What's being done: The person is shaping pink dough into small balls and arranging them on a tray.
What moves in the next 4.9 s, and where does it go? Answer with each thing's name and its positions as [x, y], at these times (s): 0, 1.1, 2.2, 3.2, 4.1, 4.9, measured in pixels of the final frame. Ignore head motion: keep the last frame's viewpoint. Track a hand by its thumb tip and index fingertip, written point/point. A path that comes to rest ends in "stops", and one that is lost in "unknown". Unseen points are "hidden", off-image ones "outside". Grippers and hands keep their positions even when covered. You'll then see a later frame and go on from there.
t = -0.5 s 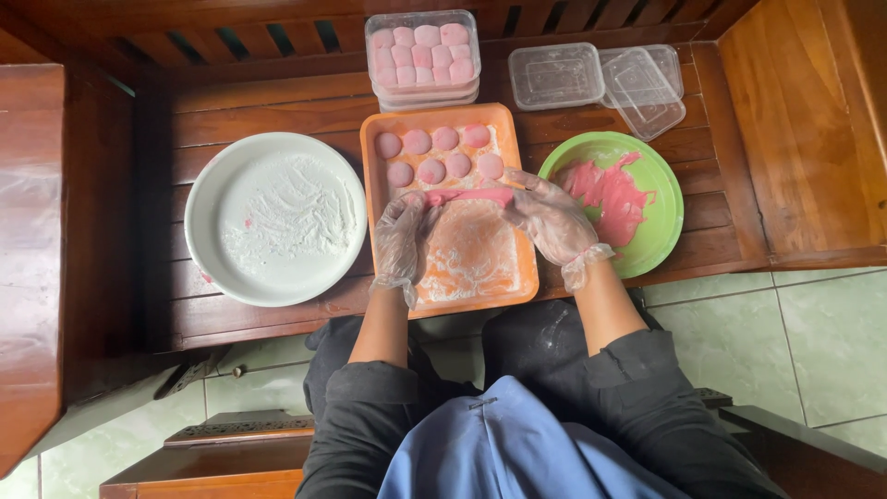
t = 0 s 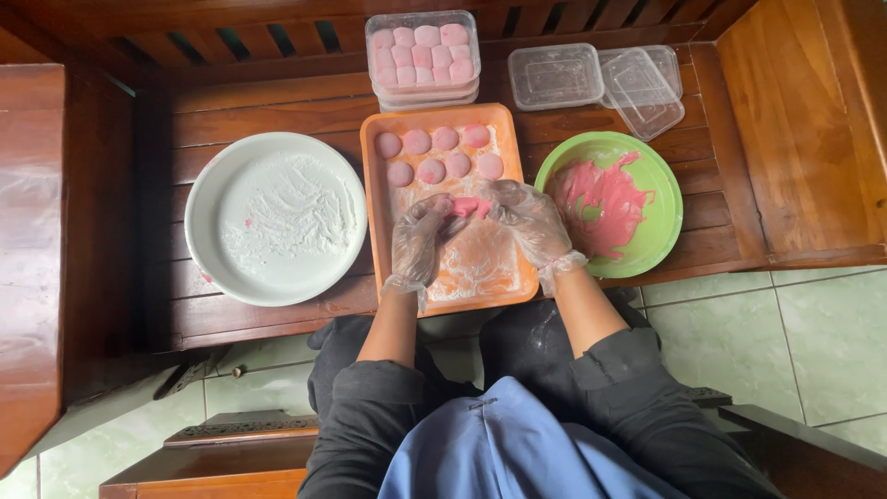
left hand: [453, 194]/[450, 194] [460, 206]/[453, 204] [420, 194]/[422, 201] [450, 187]/[458, 188] [461, 203]/[454, 201] [441, 202]/[436, 202]
right hand: [484, 206]/[489, 189] [461, 205]/[470, 190] [530, 161]/[517, 168] [472, 207]/[483, 169] [469, 216]/[478, 191] [497, 206]/[510, 178]

